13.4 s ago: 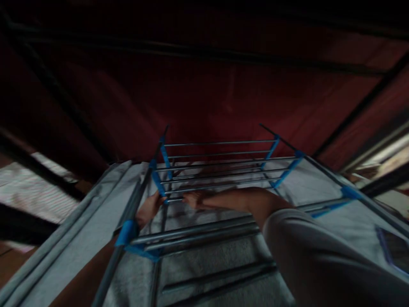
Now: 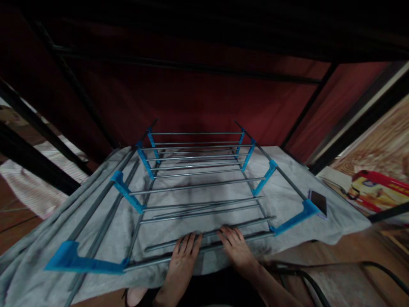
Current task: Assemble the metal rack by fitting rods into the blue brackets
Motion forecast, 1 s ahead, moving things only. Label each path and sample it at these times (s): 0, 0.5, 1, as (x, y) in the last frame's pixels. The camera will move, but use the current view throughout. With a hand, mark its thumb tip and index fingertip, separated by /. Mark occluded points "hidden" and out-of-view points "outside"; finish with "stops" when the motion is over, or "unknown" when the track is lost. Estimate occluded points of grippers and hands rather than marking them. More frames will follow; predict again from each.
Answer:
left hand: (185, 256)/(201, 238) (191, 233)/(194, 219) (189, 176)/(195, 173)
right hand: (227, 247)/(215, 233) (228, 185)/(220, 185) (219, 159)/(219, 161)

